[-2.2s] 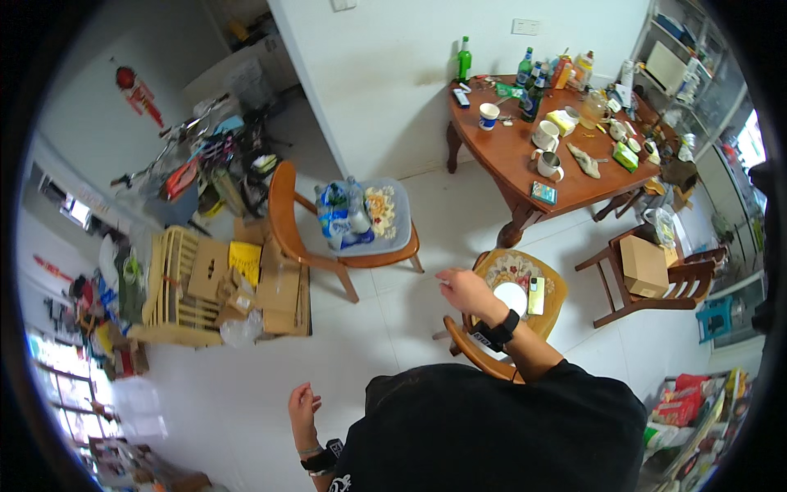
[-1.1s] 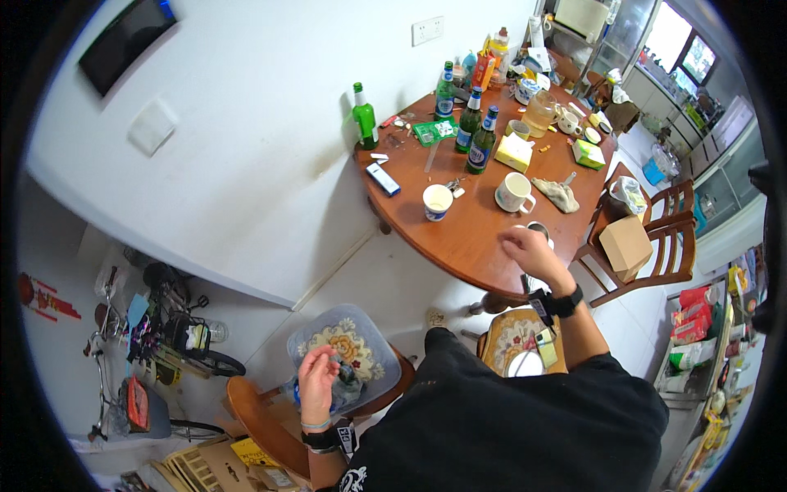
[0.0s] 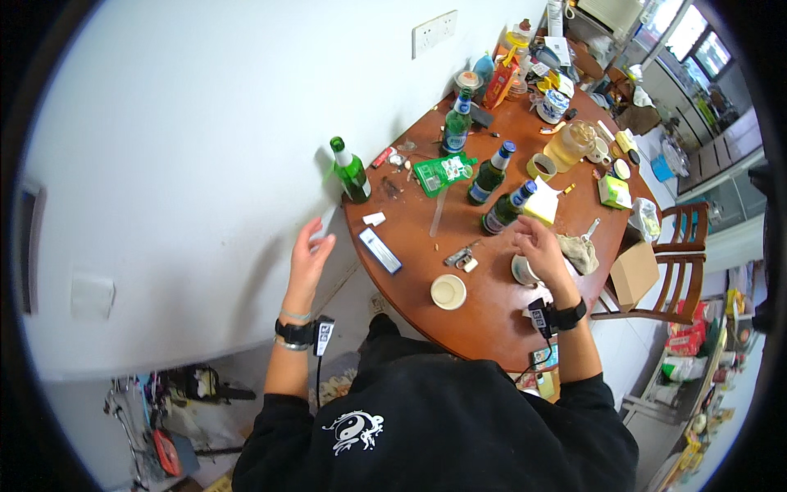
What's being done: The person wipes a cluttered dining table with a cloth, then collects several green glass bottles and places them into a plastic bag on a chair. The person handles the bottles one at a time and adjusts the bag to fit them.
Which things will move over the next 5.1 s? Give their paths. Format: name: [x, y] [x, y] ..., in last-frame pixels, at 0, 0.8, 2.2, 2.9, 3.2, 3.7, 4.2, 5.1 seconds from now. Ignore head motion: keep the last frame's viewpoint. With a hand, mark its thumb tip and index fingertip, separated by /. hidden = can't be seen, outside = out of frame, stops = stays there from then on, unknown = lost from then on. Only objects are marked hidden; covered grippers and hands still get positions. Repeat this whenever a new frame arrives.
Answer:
bright green glass bottle: [352, 173] [349, 176] [292, 268] [284, 284] [283, 290] [294, 284] [292, 286] [308, 284]
open green bottle with blue label: [456, 124] [458, 129] [311, 236] [294, 252] [291, 257] [301, 252] [297, 254] [315, 251]
capped green beer bottle: [505, 209] [505, 209] [505, 209] [525, 175] [527, 146] [531, 138] stops
capped green beer bottle: [488, 176] [488, 176] [488, 176] [488, 176] [488, 176] [490, 175] [515, 156] [517, 153]
left hand: [331, 237]/[321, 220] [359, 143]/[353, 152] [294, 232]/[290, 218] [273, 251]/[267, 239] [270, 255]/[264, 244] [282, 249]/[276, 239] [278, 253]/[272, 242] [294, 247]/[290, 235]
right hand: [516, 236]/[517, 217] [459, 101]/[476, 105] [493, 208]/[511, 198] [532, 154]/[540, 163] [538, 128]/[545, 133] [495, 181]/[502, 161] [523, 140]/[533, 144] [573, 265]/[578, 256]

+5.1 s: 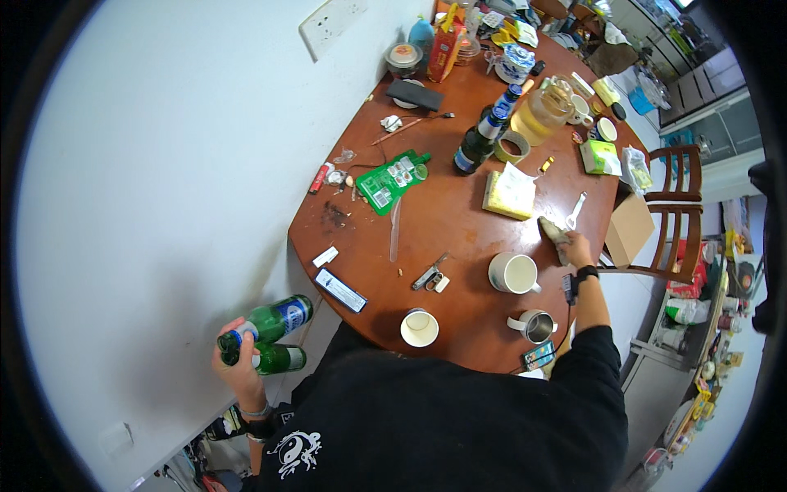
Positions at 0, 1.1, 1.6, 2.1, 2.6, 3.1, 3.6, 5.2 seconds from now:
bright green glass bottle: [275, 359] [268, 338] [270, 328] [272, 317] [271, 315] [270, 313] [271, 322] hidden
open green bottle with blue label: [272, 322] [272, 314] [275, 299] [275, 294] [275, 291] [278, 283] [277, 290] [268, 292]
beige cloth: [556, 237] [370, 141] [352, 147] [343, 163] [341, 187] [349, 187] [349, 187] [376, 108]
blue and white paper cup: [419, 327] [419, 327] [419, 327] [419, 327] [419, 327] [453, 324] [568, 277] [559, 284]
red lighter: [320, 178] [320, 178] [320, 178] [324, 201] [331, 220] stops
small scissors: hidden [349, 184] [348, 200] [347, 219] [352, 225] stops
left hand: [247, 336]/[240, 323] [266, 334]/[256, 322] [269, 318]/[259, 305] [268, 310]/[259, 298] [263, 305]/[256, 292] [259, 291]/[257, 275] [256, 300]/[253, 285] [258, 314]/[247, 302]
right hand: [560, 246]/[564, 234] [381, 157]/[378, 148] [353, 170]/[343, 163] [339, 185]/[325, 180] [369, 195]/[344, 179] [442, 339]/[457, 306] [558, 280]/[586, 259] [368, 120]/[373, 118]

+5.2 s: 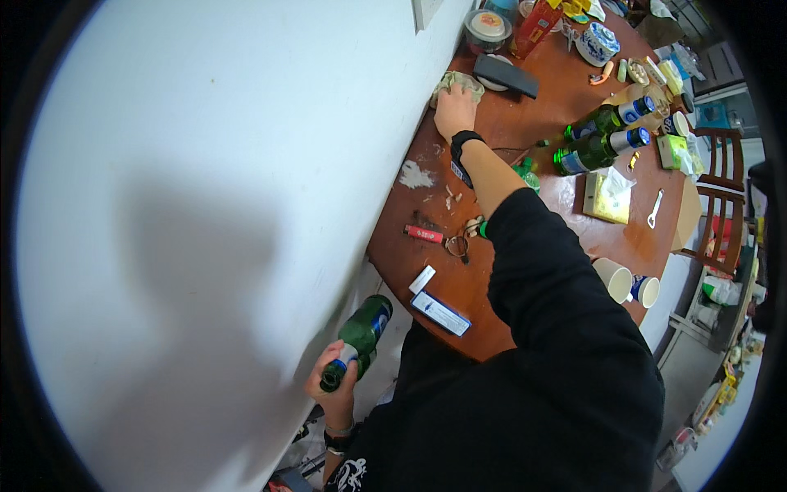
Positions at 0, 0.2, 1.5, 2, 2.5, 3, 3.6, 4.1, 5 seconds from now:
bright green glass bottle: hidden [364, 361] [379, 366] [382, 372] [369, 382] [374, 374] [375, 368] [372, 360] hidden
open green bottle with blue label: [362, 335] [360, 333] [373, 336] [376, 342] [360, 352] [368, 344] [373, 340] [369, 333] [369, 330]
beige cloth: [456, 89] [430, 151] [387, 236] [476, 220] [451, 272] [390, 254] [417, 188] [483, 191] [468, 155]
red lighter: [424, 234] [424, 234] [436, 237] [469, 240] [517, 245] stops
long blue and white box: [440, 312] [440, 312] [440, 312] [440, 312] [498, 302] [537, 297] stops
small white rectangular piece: [422, 279] [422, 279] [422, 279] [422, 279] [422, 279] [439, 250] [458, 217] [477, 214] [510, 208]
crumpled white tissue: [485, 169] [485, 169] [485, 169] [505, 186] [512, 189] stops
left hand: [353, 362]/[338, 352] [353, 359]/[338, 348] [366, 358]/[353, 348] [367, 362]/[354, 352] [349, 368]/[338, 360] [354, 366]/[342, 357] [363, 364]/[350, 353] stops
right hand: [442, 101]/[446, 98] [431, 163]/[425, 157] [401, 249]/[392, 248] [481, 225]/[470, 213] [450, 287]/[446, 267] [382, 262]/[370, 243] [423, 205]/[419, 186] [485, 188]/[491, 175] [465, 180]/[464, 177]

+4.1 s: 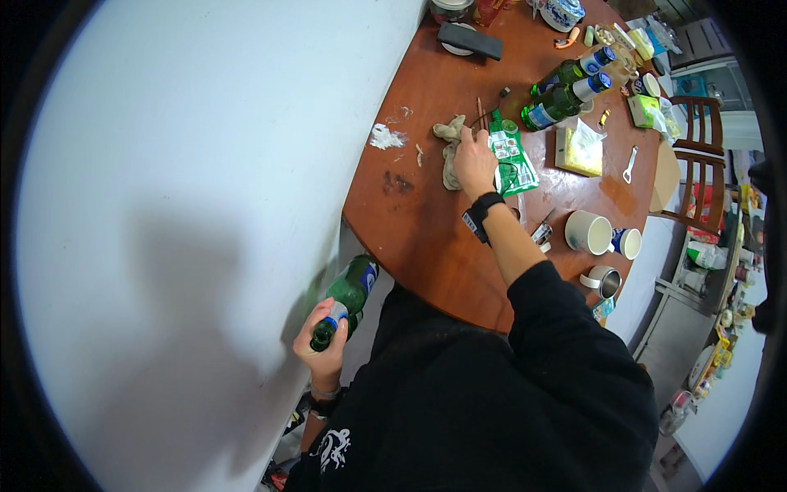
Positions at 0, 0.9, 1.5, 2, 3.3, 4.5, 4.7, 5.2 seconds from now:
open green bottle with blue label: [348, 294] [348, 291] [347, 288] [344, 287] [352, 290] [347, 333] [347, 334] [346, 324]
beige cloth: [453, 148] [435, 117] [413, 117] [410, 99] [426, 100] [422, 221] [418, 150] [406, 148]
small white rectangular piece: [451, 169] [482, 162] stops
left hand: [342, 321]/[328, 308] [341, 323]/[328, 310] [344, 326]/[327, 314] [342, 326]/[325, 313] [344, 338]/[325, 322] [343, 370]/[326, 359] [345, 374]/[328, 364] [344, 364]/[328, 353]
right hand: [455, 148]/[460, 135] [435, 141]/[434, 138] [393, 131]/[392, 126] [397, 116]/[397, 108] [405, 111]/[402, 105] [417, 224]/[410, 214] [404, 159]/[401, 152] [398, 156]/[396, 152]

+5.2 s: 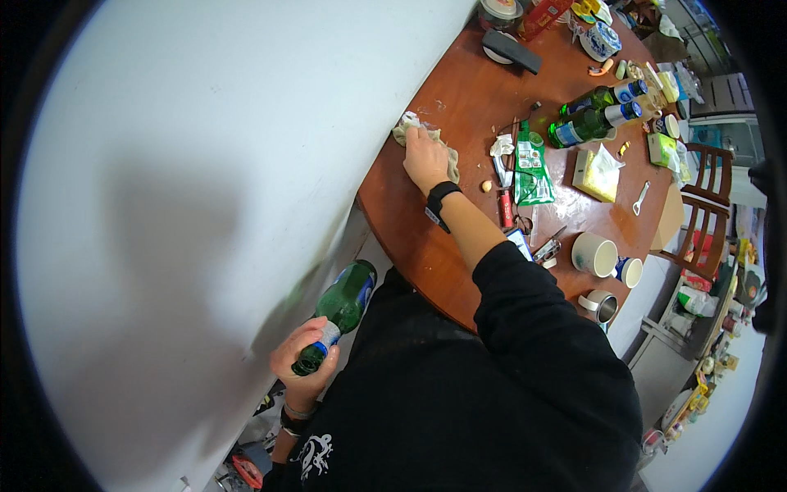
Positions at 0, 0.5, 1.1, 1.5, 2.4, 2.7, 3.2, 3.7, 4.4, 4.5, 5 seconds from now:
bright green glass bottle: hidden hidden hidden hidden [522, 411] [508, 427] [520, 407] [520, 421] [517, 421] [517, 426] [510, 443]
open green bottle with blue label: [342, 306] [345, 301] [350, 300] [359, 296] [503, 403] [475, 416] [387, 459] [389, 430] [386, 418] stops
beige cloth: [425, 145] [441, 133] [433, 137] [438, 202] hidden hidden hidden hidden hidden hidden hidden
left hand: [333, 347]/[318, 333] [333, 340]/[319, 326] [336, 341]/[324, 325] [343, 327]/[335, 307] [499, 417]/[518, 419] [488, 429]/[503, 436] [551, 407]/[559, 405] [551, 426]/[556, 423] [544, 424]/[549, 422] [542, 428]/[546, 427] [523, 446]/[522, 446]
right hand: [417, 151]/[415, 146] [429, 140]/[426, 131] [424, 142]/[423, 133] [422, 235]/[427, 219] [496, 392]/[526, 395] [466, 417]/[491, 427] [388, 461]/[382, 471] [393, 427]/[388, 438] [356, 398]/[353, 399] [348, 389]/[346, 388] [381, 418]/[383, 413]

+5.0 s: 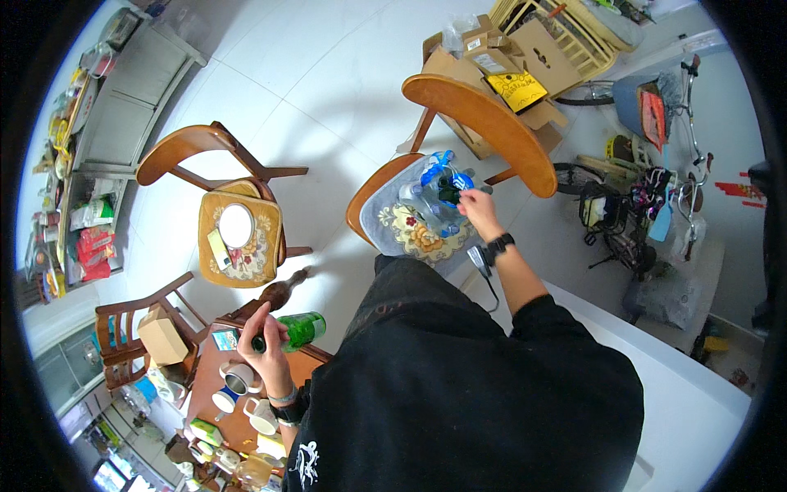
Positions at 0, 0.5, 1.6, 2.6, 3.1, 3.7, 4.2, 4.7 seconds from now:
bright green glass bottle: [295, 331] [360, 218] [330, 143] [386, 156] [440, 175] [347, 131] [333, 128] [325, 134]
open green bottle with blue label: [451, 191] [435, 189] [454, 205] [462, 188] [485, 160] hidden hidden hidden
blue and clear plastic bag: [439, 193] [436, 187] [438, 194] [461, 171] [461, 171] [441, 185] [433, 180] [433, 186]
left hand: [270, 315]/[269, 302] [377, 216]/[385, 209] [369, 158]/[380, 159] [428, 186]/[446, 168] [436, 199]/[455, 177] [336, 144]/[340, 124] [327, 142]/[330, 124] [320, 144]/[323, 128]
right hand: [464, 197]/[460, 199] [434, 193]/[440, 177] [449, 217]/[456, 214] [462, 200]/[472, 201] [458, 202]/[474, 191] [450, 165]/[445, 176] [452, 165]/[449, 178] [451, 167]/[454, 186]

